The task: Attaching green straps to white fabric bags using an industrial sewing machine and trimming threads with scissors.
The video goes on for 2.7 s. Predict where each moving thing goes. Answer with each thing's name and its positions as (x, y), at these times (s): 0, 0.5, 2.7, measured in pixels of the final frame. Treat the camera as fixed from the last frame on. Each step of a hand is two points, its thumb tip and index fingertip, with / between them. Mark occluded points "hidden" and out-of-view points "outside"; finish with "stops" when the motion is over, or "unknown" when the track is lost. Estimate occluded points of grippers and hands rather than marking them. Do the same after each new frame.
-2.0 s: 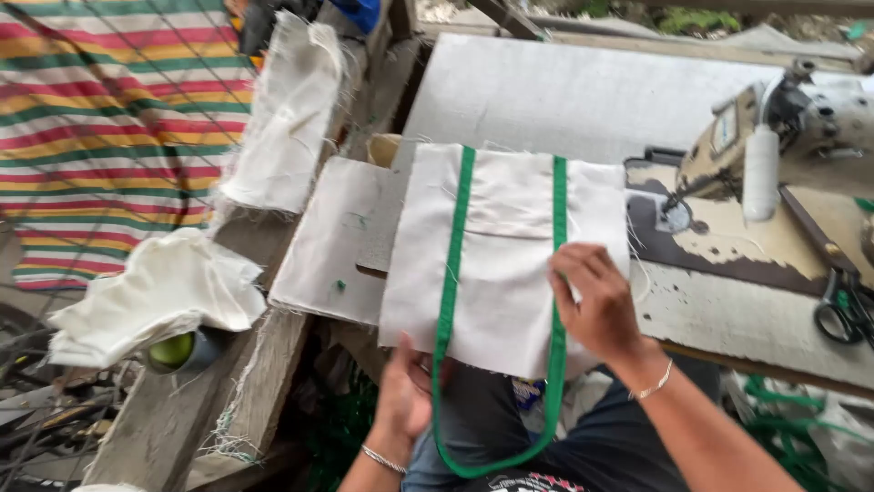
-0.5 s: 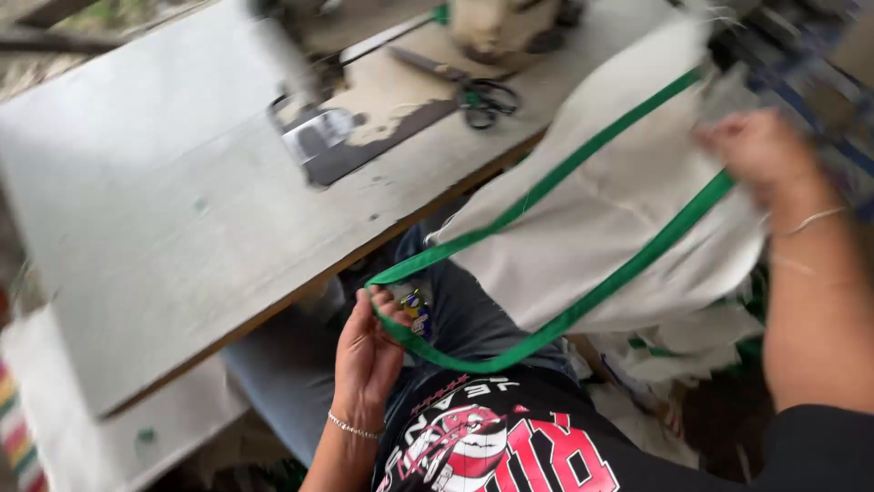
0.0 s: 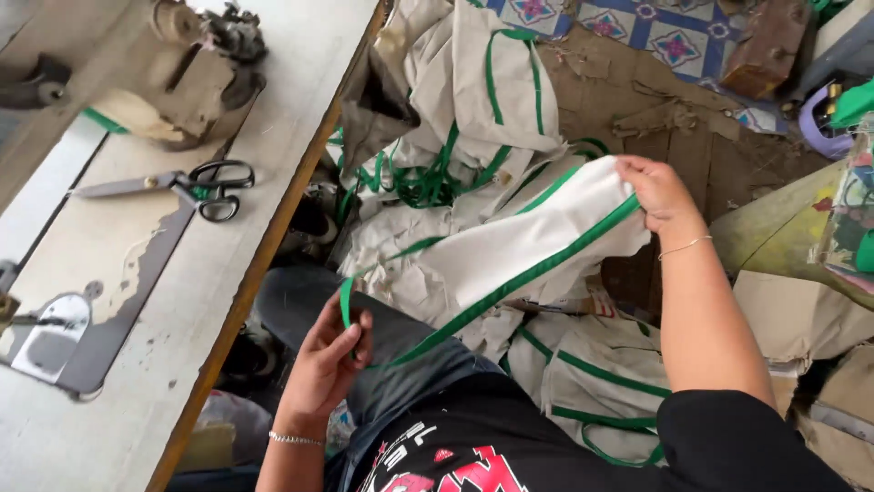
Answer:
white bag panel with green strap: (512, 253) (608, 168) hidden
left hand: (354, 325)/(358, 284) (413, 225)/(392, 200) outside
right hand: (618, 165)/(610, 161) (710, 97)/(711, 68) (239, 415)/(242, 418)

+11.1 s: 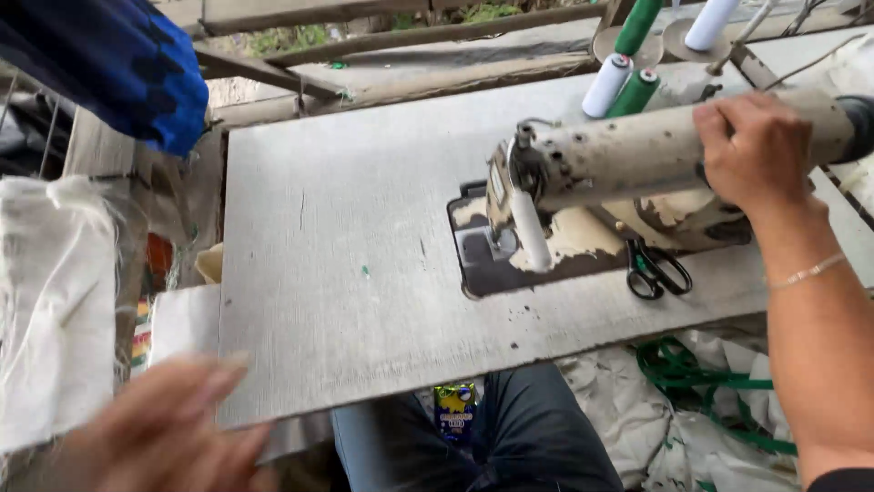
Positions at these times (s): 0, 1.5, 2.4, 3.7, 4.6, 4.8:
large white fabric panel: (184, 328) (184, 328) (198, 417) outside (481, 341) (485, 338)
right hand: (699, 110)/(699, 120) (548, 263)/(554, 243) (584, 293)/(586, 277) (592, 403)/(582, 396) (532, 321)/(546, 272) (543, 301)/(558, 260)

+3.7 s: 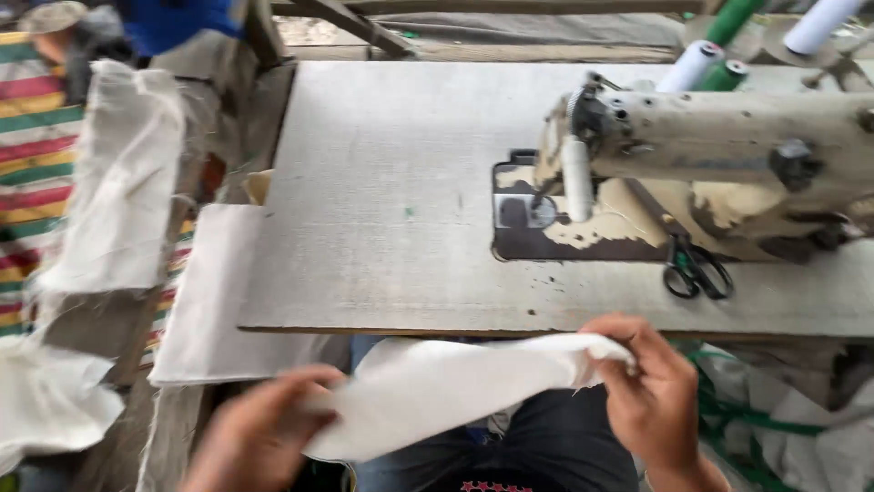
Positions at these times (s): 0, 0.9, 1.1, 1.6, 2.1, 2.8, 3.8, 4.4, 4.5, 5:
large white fabric panel: (457, 387) (492, 287) (496, 286) (496, 281) (499, 285) (492, 287) (501, 283) (509, 278) stops
small white fabric pocket piece: (48, 396) (48, 396) (48, 396) (48, 396) (48, 396) (48, 396) (48, 396) outside outside outside
left hand: (341, 420)/(343, 380) (463, 274)/(456, 244) (463, 272)/(457, 241) (466, 264)/(463, 234) (468, 267)/(463, 237) (452, 258)/(452, 231) (178, 314)/(184, 327) outside outside outside
right hand: (596, 346)/(587, 338) (552, 279)/(576, 237) (567, 263)/(592, 228) (580, 255)/(601, 227) (580, 254)/(602, 225) (581, 257)/(601, 224) (590, 260)/(615, 225) (588, 254)/(614, 224) stops

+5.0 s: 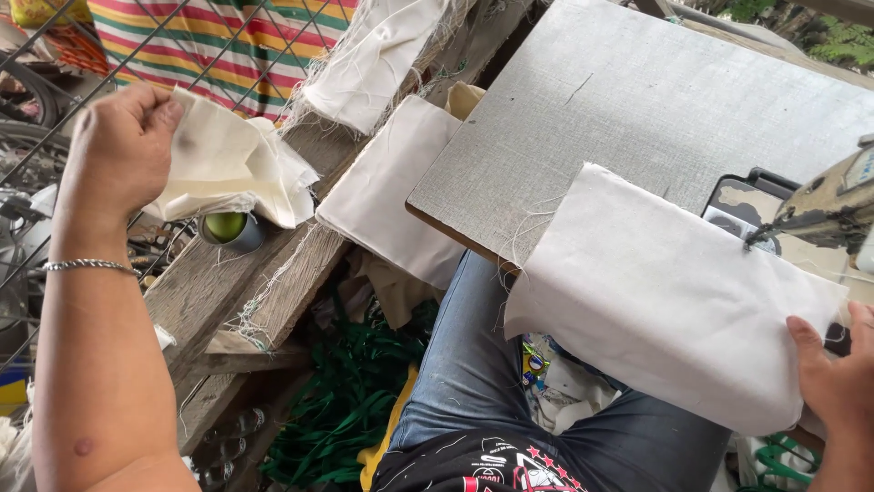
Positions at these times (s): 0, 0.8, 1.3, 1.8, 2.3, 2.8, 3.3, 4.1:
small white fabric pocket piece: (218, 157) (636, 459) (640, 427) (732, 292) (712, 283) (694, 277) (703, 278) (730, 289)
left hand: (178, 110)/(182, 117) (658, 473)/(682, 398) (591, 384)/(584, 378) (775, 247)/(779, 246) (732, 241)/(748, 227) (668, 215)/(662, 211) (679, 236)/(696, 206) (706, 306)/(720, 261)
right hand: (794, 319)/(851, 303) (625, 460)/(604, 446) (669, 439)/(642, 424) (742, 338)/(773, 317) (733, 321)/(737, 321) (757, 253)/(770, 262) (762, 251)/(763, 252) (733, 333)/(754, 305)

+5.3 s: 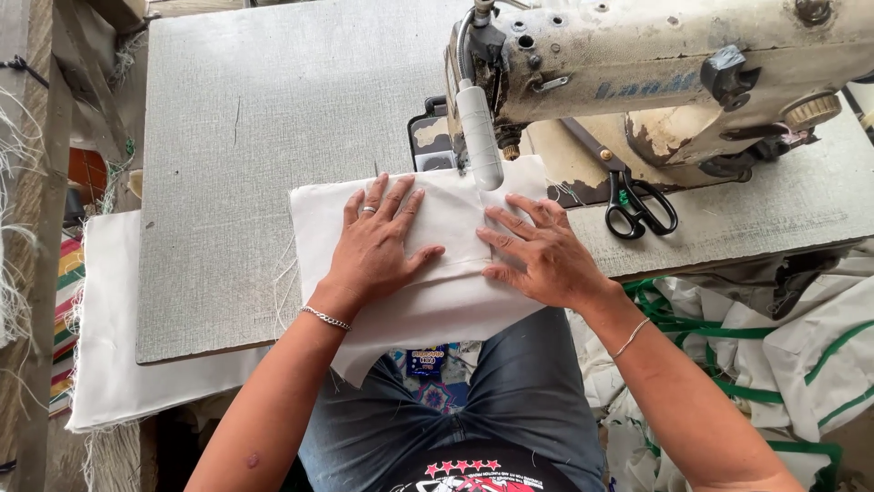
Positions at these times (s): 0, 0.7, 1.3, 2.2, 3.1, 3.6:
small white fabric pocket piece: (444, 230) (427, 236) stops
left hand: (441, 251)/(420, 194) (395, 275)/(377, 218) (394, 273)/(373, 218) (387, 233)/(392, 200) (136, 387)/(128, 369) outside/(303, 491)
right hand: (484, 273)/(478, 235) (478, 299)/(467, 267) (514, 253)/(524, 226) (477, 249)/(490, 208) (503, 224)/(512, 196) (511, 222)/(517, 205)

